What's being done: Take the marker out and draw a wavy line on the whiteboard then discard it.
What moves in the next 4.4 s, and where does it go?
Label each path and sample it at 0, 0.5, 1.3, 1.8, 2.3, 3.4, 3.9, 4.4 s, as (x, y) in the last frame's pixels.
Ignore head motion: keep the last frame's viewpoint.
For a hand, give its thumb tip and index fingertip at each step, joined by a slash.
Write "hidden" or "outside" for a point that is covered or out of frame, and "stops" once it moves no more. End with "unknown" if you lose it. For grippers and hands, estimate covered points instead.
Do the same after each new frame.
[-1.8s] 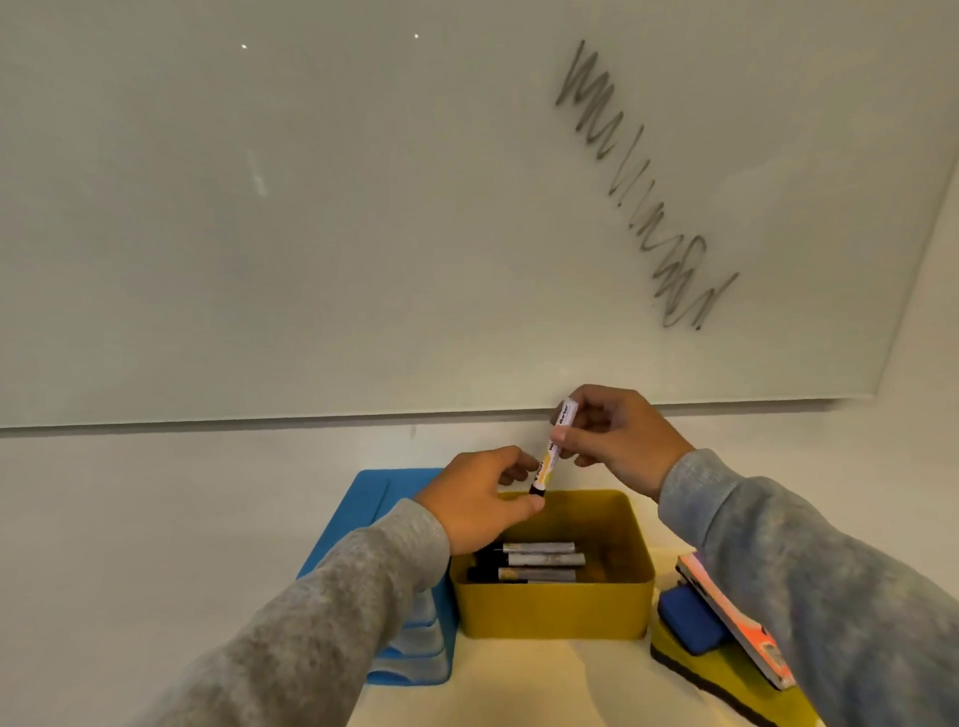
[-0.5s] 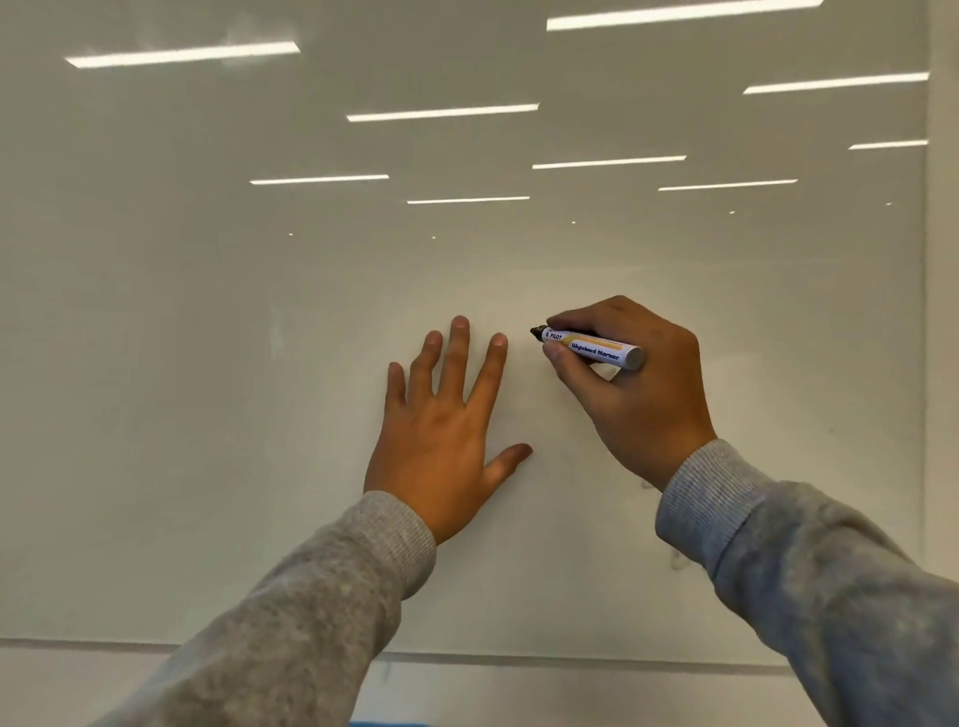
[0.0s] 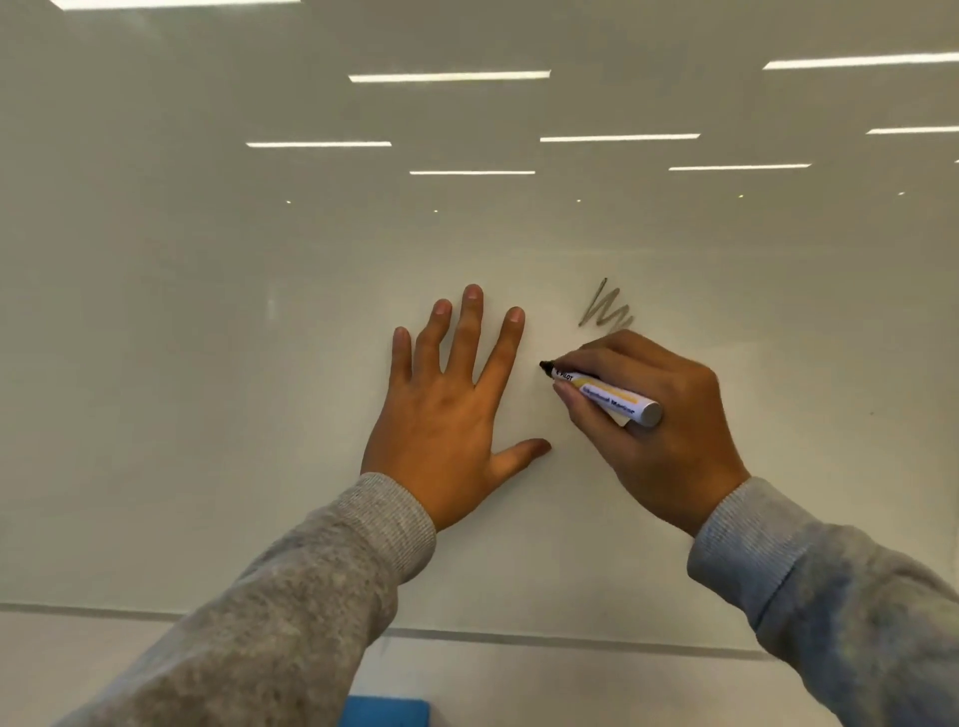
white marker with orange and blue label: (601, 393) (609, 409) (611, 428) (629, 450) (656, 495) (693, 541) (583, 449) (620, 438)
left hand: (549, 433)/(508, 309) (554, 445)/(508, 314) (548, 447)/(505, 317) (549, 450)/(506, 319) (548, 451)/(505, 323) (550, 454)/(506, 328) (538, 463)/(502, 335) (536, 465)/(500, 338)
right hand: (563, 380)/(563, 358) (573, 393)/(567, 375) (575, 413)/(567, 394) (595, 430)/(589, 408) (616, 477)/(609, 455) (648, 537)/(639, 532) (547, 439)/(538, 428) (584, 425)/(575, 414)

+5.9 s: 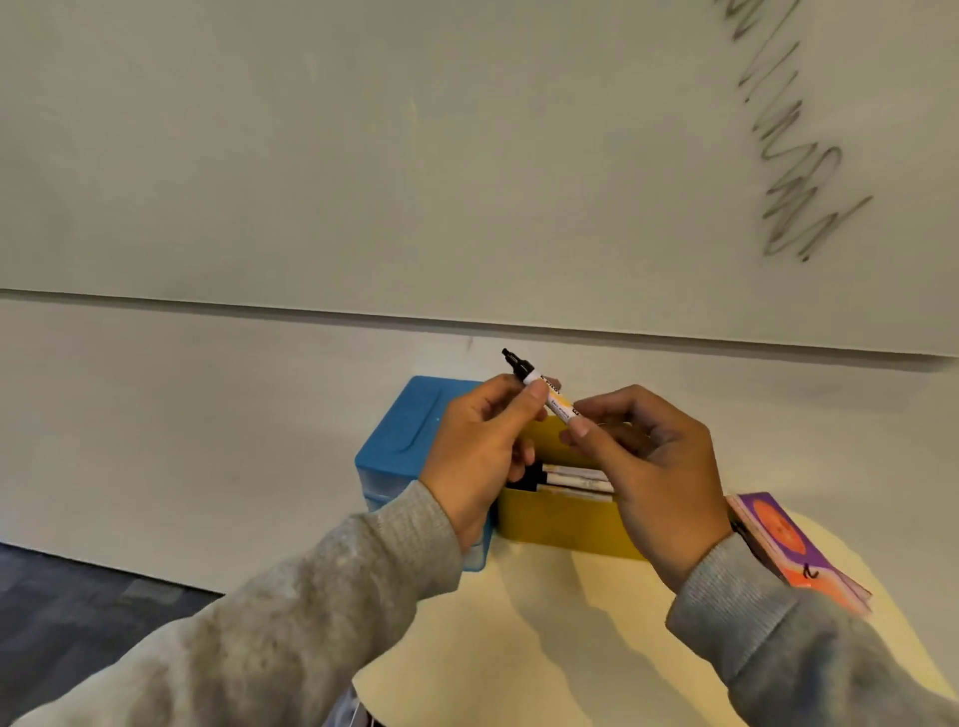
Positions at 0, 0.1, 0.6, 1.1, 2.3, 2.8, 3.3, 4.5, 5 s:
white marker with orange and blue label: (545, 393) (527, 400) (389, 379) (305, 550) (331, 663) hidden hidden hidden hidden
pale lilac whiteboard marker: (574, 493) (574, 493) (574, 493) (574, 493) (574, 493) (574, 493) (574, 493) (574, 493) (605, 417)
black marker cap: hidden hidden hidden hidden hidden hidden (525, 487) (525, 487) (555, 421)
left hand: (539, 384)/(556, 388) (520, 391)/(534, 401) (389, 353)/(394, 372) (320, 528)/(310, 545) (336, 673)/(313, 629) (331, 674)/(323, 631) (326, 518)/(324, 522) (536, 435)/(525, 416) (578, 431)/(576, 405)
right hand: (576, 421)/(576, 411) (554, 432)/(553, 421) (478, 517)/(472, 514) (433, 644)/(423, 620) (429, 635)/(421, 622) (428, 634)/(419, 622) (455, 618)/(440, 607) (585, 492)/(597, 498) (623, 421)/(618, 424)

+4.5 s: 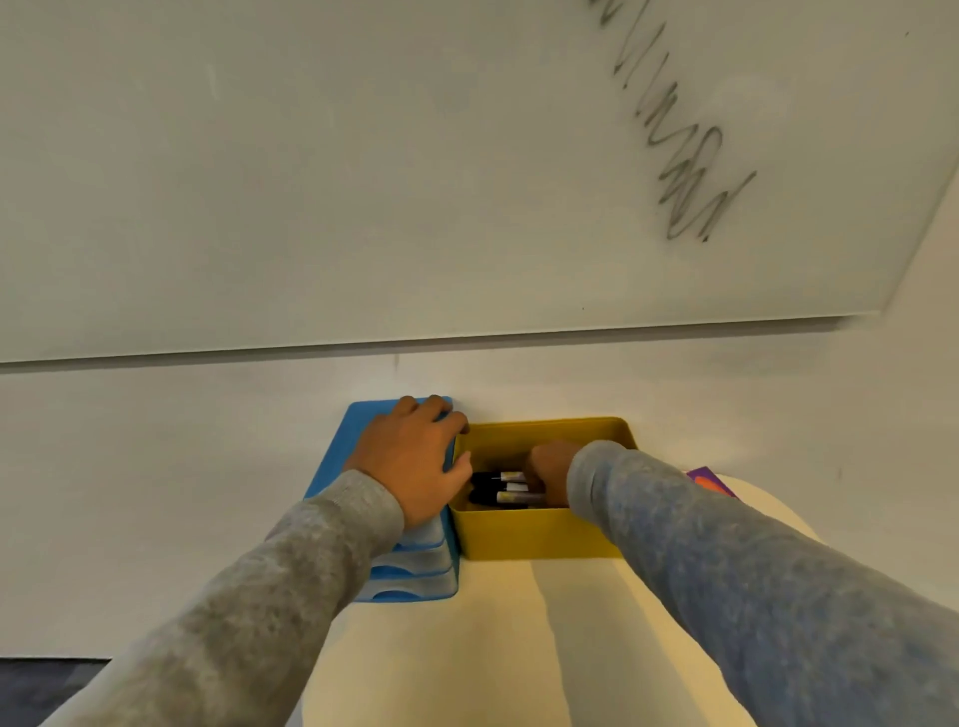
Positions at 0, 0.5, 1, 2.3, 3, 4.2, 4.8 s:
pale lilac whiteboard marker: (517, 498) (543, 418) (624, 289) (823, 70) outside (635, 27) (653, 87)
black marker cap: (482, 496) (498, 426) (556, 344) (519, 287) (479, 92) (483, 107) (479, 109)
left hand: (473, 450)/(464, 429) (515, 439)/(511, 410) (597, 343)/(578, 374) (574, 251)/(520, 313) (477, 62)/outside (475, 83)/outside (475, 82)/outside
right hand: (537, 493)/(550, 497) (558, 422)/(555, 424) (606, 273)/(602, 291) (799, 43)/(792, 66) outside (585, 26)/outside (604, 87)/(603, 45)

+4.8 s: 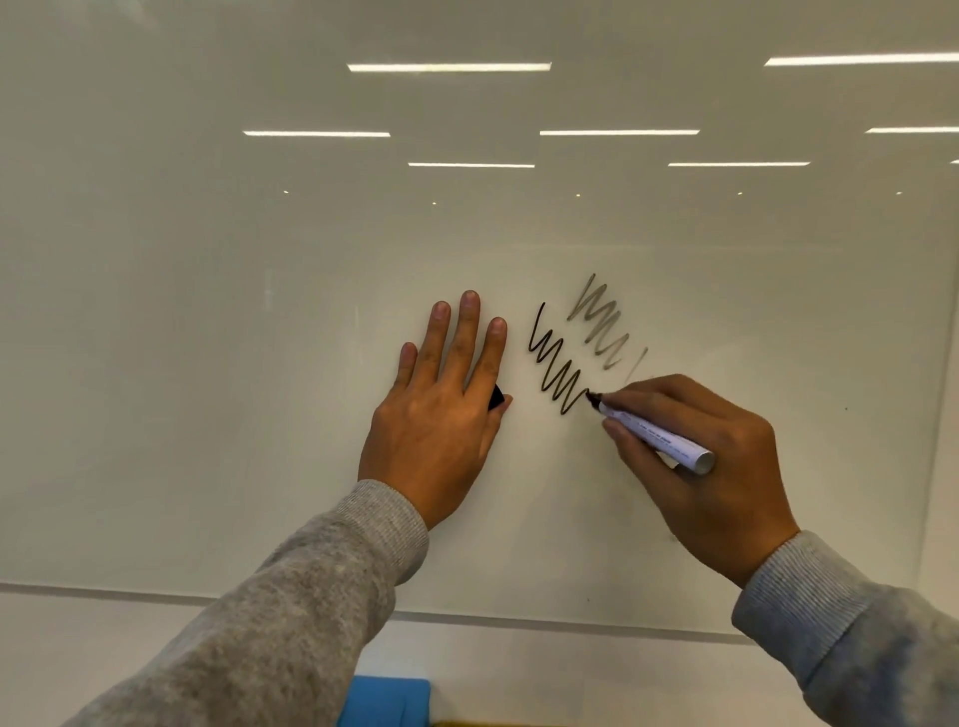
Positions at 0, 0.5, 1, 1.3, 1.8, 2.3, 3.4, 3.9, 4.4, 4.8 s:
pale lilac whiteboard marker: (650, 433) (670, 467) (679, 502) (670, 540) (685, 570) (716, 594) outside outside outside outside
black marker cap: (496, 397) (493, 399) (491, 401) (489, 404) (490, 405) (489, 408) outside outside outside outside
left hand: (498, 394)/(484, 320) (498, 398)/(483, 322) (498, 402)/(483, 326) (497, 404)/(483, 328) (498, 405)/(484, 329) (498, 407)/(482, 330) outside outside outside outside
right hand: (609, 428)/(606, 395) (626, 461)/(619, 426) (641, 495)/(629, 463) (641, 525)/(622, 499) (656, 561)/(642, 528) (676, 583)/(665, 557) outside/(711, 723) outside outside outside

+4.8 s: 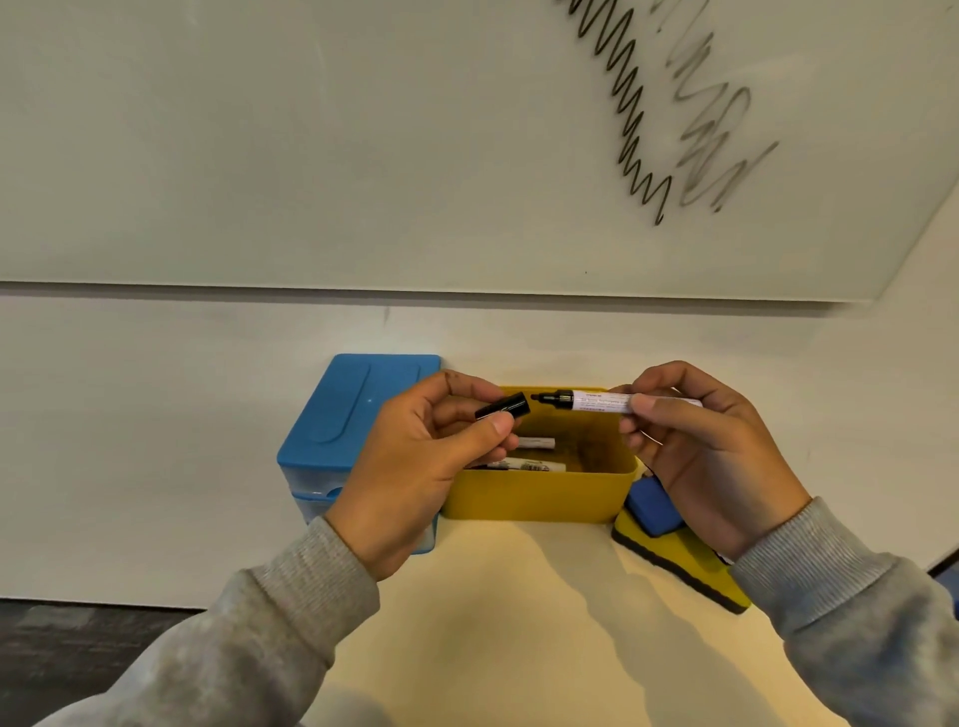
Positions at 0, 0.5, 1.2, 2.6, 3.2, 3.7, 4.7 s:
pale lilac whiteboard marker: (616, 402) (607, 395) (590, 417) (533, 548) (542, 531) stops
black marker cap: (503, 408) (515, 404) (520, 415) (491, 547) (493, 531) stops
white marker with black tip: (517, 465) (517, 465) (517, 465) (517, 465) (517, 465) (517, 465) (562, 441)
left hand: (504, 423)/(502, 395) (497, 418)/(507, 392) (496, 408)/(518, 409) (499, 595)/(513, 549) (507, 593)/(515, 538) (507, 595)/(512, 542) (522, 528)/(527, 507)
right hand: (637, 405)/(629, 391) (645, 403)/(626, 377) (600, 431)/(593, 420) (554, 565)/(539, 549) (533, 445)/(519, 438) (522, 455)/(510, 460) (555, 452)/(544, 429)

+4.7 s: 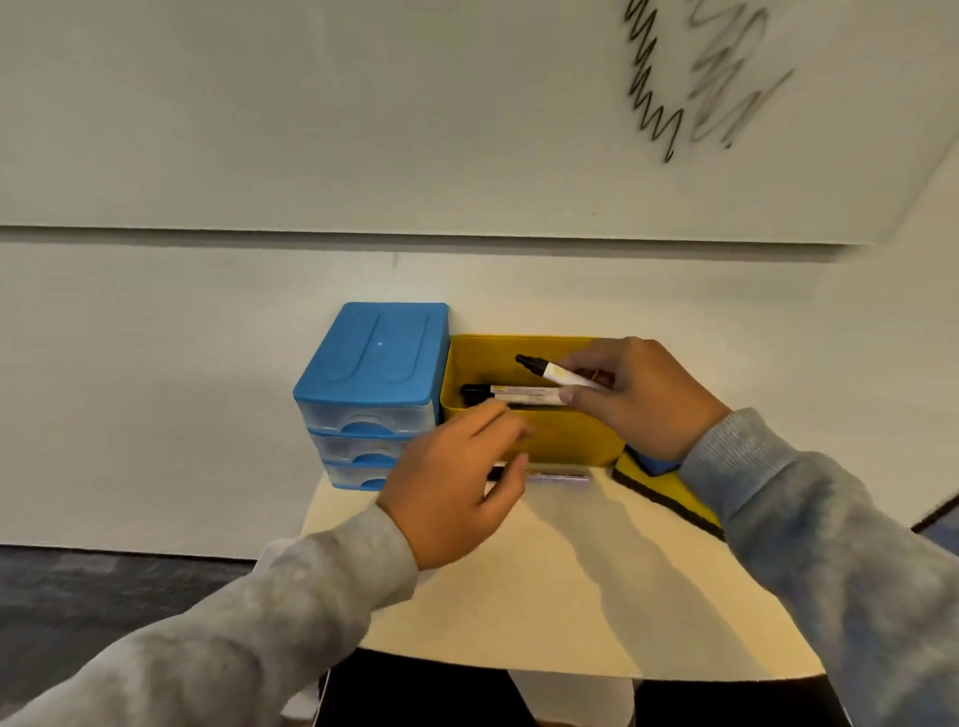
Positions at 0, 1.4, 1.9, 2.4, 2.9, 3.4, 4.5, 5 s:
white marker with black tip: (566, 376) outside outside outside outside outside (639, 46) (660, 83)
left hand: (526, 454)/(531, 438) outside (520, 0)/outside (516, 4)/outside (513, 8)/outside (512, 14)/outside (510, 16)/outside (510, 19)/outside
right hand: (559, 388)/(549, 368) outside outside outside outside outside (605, 23)/(596, 12) (633, 57)/(616, 51)

